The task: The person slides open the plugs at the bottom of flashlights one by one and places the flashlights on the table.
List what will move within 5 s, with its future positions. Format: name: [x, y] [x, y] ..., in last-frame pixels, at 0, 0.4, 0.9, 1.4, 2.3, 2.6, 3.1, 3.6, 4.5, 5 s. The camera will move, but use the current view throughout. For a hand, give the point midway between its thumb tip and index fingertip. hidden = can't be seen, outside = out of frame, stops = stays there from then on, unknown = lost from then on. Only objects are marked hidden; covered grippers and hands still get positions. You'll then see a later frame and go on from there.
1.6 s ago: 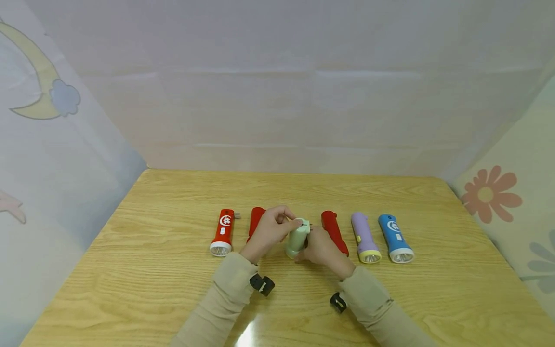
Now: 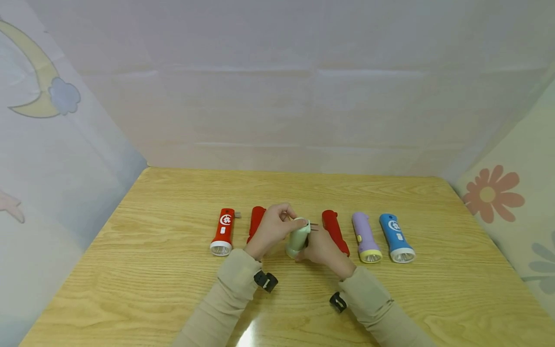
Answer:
left hand: [307, 223] [307, 223] [306, 223] [305, 228] [305, 231] [305, 230] [304, 226] [302, 222] [301, 216] [299, 214]

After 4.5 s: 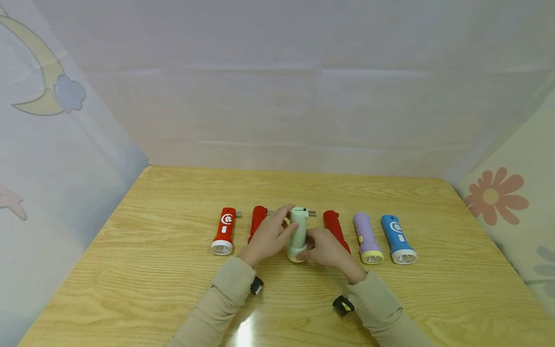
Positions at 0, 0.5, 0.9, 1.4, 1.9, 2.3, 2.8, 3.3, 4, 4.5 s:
left hand: [302, 216] [300, 214] [298, 216] [296, 217] [297, 219] [298, 219] [299, 225] [296, 231] [297, 224] [297, 219]
right hand: [304, 252] [302, 249] [302, 244] [301, 236] [300, 235] [300, 235] [298, 236] [297, 238] [300, 234] [307, 234]

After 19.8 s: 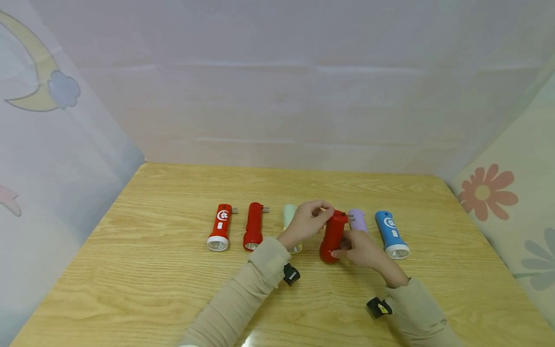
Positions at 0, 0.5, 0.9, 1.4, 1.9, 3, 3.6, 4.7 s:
left hand: [340, 212] [337, 210] [336, 208] [336, 213] [333, 213] [328, 218] [328, 222] [329, 231]
right hand: [338, 249] [338, 251] [337, 249] [337, 248] [336, 240] [339, 231] [337, 232] [333, 232]

